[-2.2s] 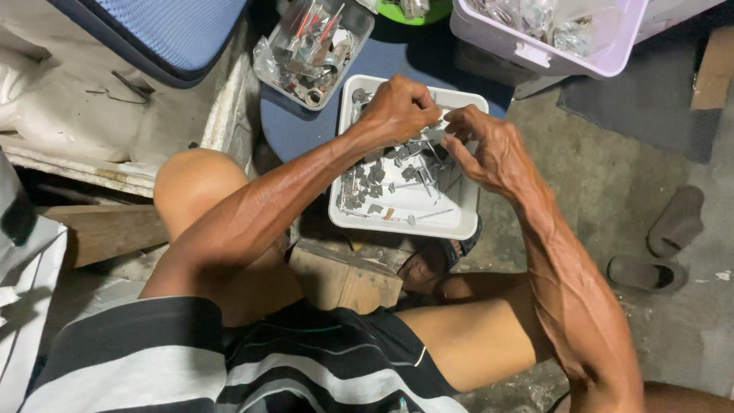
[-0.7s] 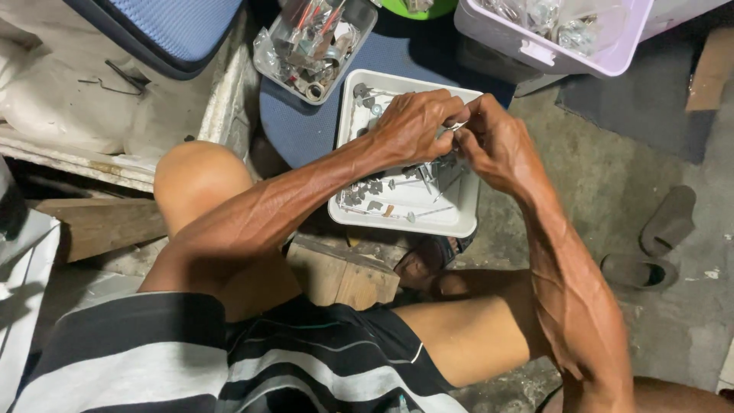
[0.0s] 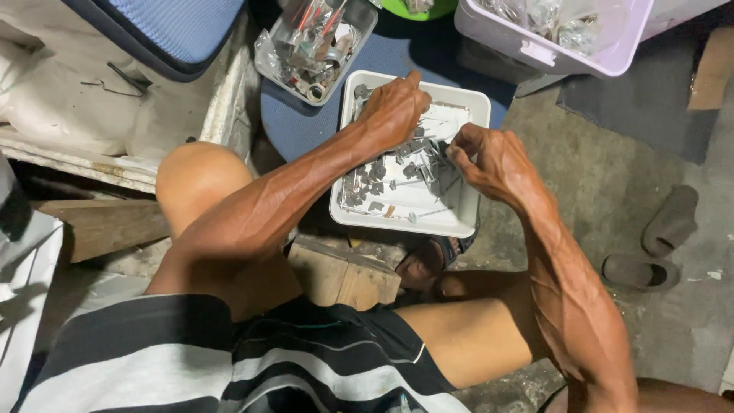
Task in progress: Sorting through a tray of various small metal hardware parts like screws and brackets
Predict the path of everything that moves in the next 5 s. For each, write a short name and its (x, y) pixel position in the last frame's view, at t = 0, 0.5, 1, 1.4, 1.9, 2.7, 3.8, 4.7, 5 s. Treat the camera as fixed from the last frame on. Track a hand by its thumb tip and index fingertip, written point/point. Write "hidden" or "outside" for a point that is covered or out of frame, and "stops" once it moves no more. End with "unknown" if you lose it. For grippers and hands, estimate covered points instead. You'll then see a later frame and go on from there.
silver roofing nail: (450, 149) (447, 128) (456, 126) (452, 130) (448, 126) hidden hidden hidden hidden
silver roofing nail: hidden hidden hidden hidden hidden (461, 142) (462, 123) hidden hidden
left hand: (399, 103)/(406, 124) (433, 125)/(437, 127) (445, 127)/(447, 128) (450, 133)/(442, 134) (456, 134)/(457, 120) (390, 102)/(386, 105) (433, 118)/(436, 109) (403, 119)/(397, 118) (423, 140)/(412, 135)
right hand: (456, 151)/(462, 155) (456, 139)/(459, 128) (460, 134)/(461, 119) (461, 140)/(459, 126) (461, 129)/(468, 114) (456, 148)/(456, 136) (472, 127)/(473, 122) (474, 143)/(476, 133) (479, 146)/(473, 137)

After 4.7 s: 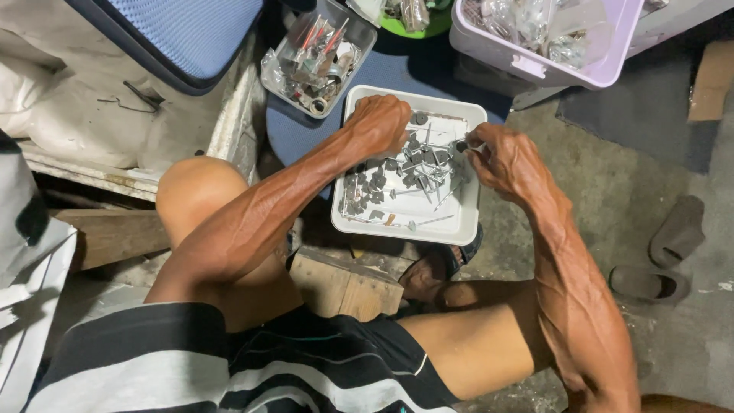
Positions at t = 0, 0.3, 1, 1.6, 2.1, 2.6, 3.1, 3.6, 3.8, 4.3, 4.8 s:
silver roofing nail: hidden hidden hidden hidden (454, 158) (450, 148) (450, 137) (449, 120) stops
left hand: (401, 133)/(395, 133) (420, 153)/(410, 149) (414, 136)/(402, 126) (425, 152)/(414, 160) (435, 139)/(435, 141) (445, 145)/(446, 145) (446, 132)/(448, 141) (429, 125)/(430, 135) (427, 122)/(426, 132) (440, 126)/(441, 131) (425, 120)/(428, 119)
right hand: (470, 155)/(472, 145) (476, 159)/(470, 150) (442, 174)/(444, 171) (467, 158)/(468, 155) (454, 163)/(456, 165) (456, 155)/(455, 155) (451, 144)/(460, 146) (451, 167)/(432, 152) (441, 163)/(438, 159) (456, 152)/(458, 152) (474, 167)/(459, 163)

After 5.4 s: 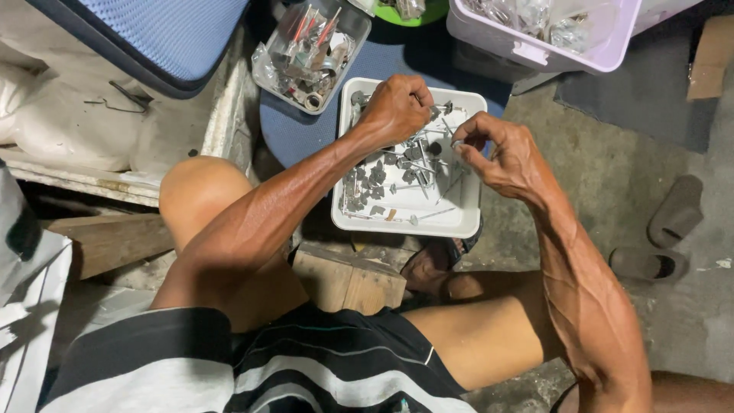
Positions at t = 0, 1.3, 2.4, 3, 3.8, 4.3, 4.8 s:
silver roofing nail: hidden hidden (462, 136) (455, 117) hidden hidden hidden
silver roofing nail: hidden hidden hidden hidden hidden (465, 128) (470, 114)
left hand: (423, 112)/(429, 111) (425, 125)/(427, 132) (441, 134)/(446, 133) (447, 116)/(447, 115) (407, 127)/(409, 134) (418, 154)/(415, 151) (431, 134)/(434, 132)
right hand: (462, 146)/(461, 144) (461, 145)/(469, 127) (465, 156)/(467, 152) (453, 125)/(464, 123) (429, 149)/(432, 145) (457, 133)/(460, 133) (468, 123)/(464, 106)

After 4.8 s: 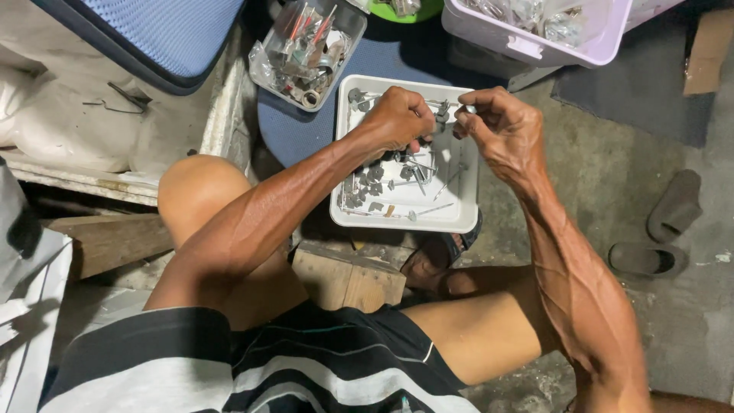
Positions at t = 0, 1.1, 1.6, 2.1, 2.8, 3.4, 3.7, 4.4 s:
silver roofing nail: hidden hidden hidden (461, 120) (441, 124) hidden hidden hidden
left hand: (428, 130)/(431, 128) (417, 92)/(418, 92) (422, 145)/(417, 139) (438, 124)/(435, 125) (437, 124)/(436, 117) (404, 126)/(404, 129) (400, 127)/(401, 123) (420, 118)/(418, 123)
right hand: (464, 117)/(460, 101) (452, 115)/(452, 85) (447, 175)/(443, 151) (465, 129)/(461, 115) (442, 128)/(437, 119) (443, 144)/(438, 133) (450, 177)/(444, 168) (447, 148)/(445, 140)

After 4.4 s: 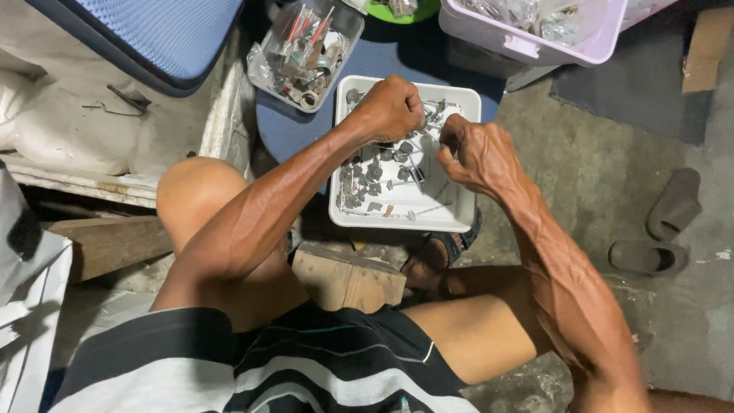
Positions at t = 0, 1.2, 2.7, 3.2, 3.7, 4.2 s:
silver roofing nail: hidden hidden (433, 162) (433, 145) (431, 135) hidden
left hand: (419, 118)/(417, 122) (436, 122)/(432, 122) (385, 130)/(390, 132) (421, 123)/(421, 119) (429, 128)/(429, 125) (385, 110)/(405, 121)
right hand: (446, 148)/(444, 139) (437, 145)/(435, 123) (435, 170)/(437, 164) (442, 146)/(439, 143) (444, 140)/(443, 135) (456, 127)/(453, 119)

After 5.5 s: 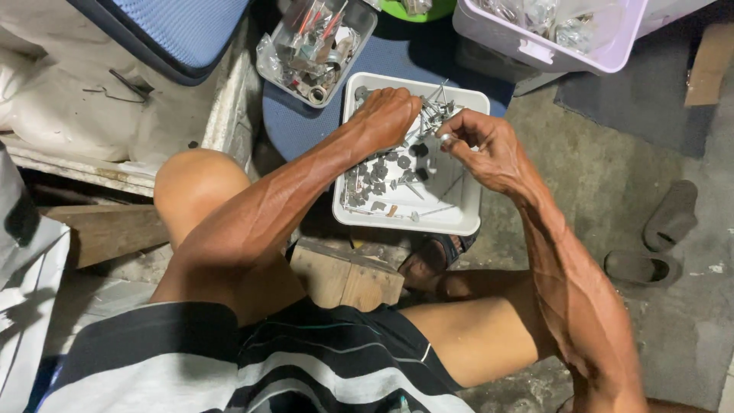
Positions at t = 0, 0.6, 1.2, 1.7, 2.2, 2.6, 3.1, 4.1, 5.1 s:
silver roofing nail: hidden hidden hidden hidden hidden hidden (446, 145) (448, 142) (434, 126)
left hand: (400, 124)/(404, 119) (400, 134)/(405, 133) (421, 129)/(427, 127) (433, 128)/(436, 121) (421, 96)/(424, 101) (411, 101)/(418, 113) (410, 153)/(407, 147) (426, 142)/(431, 139) (421, 113)/(427, 110)
right hand: (449, 142)/(440, 136) (450, 146)/(441, 139) (456, 148)/(444, 136) (452, 139)/(447, 129) (434, 127)/(436, 131) (426, 150)/(424, 152) (450, 148)/(445, 134) (452, 148)/(447, 136) (437, 133)/(443, 124)

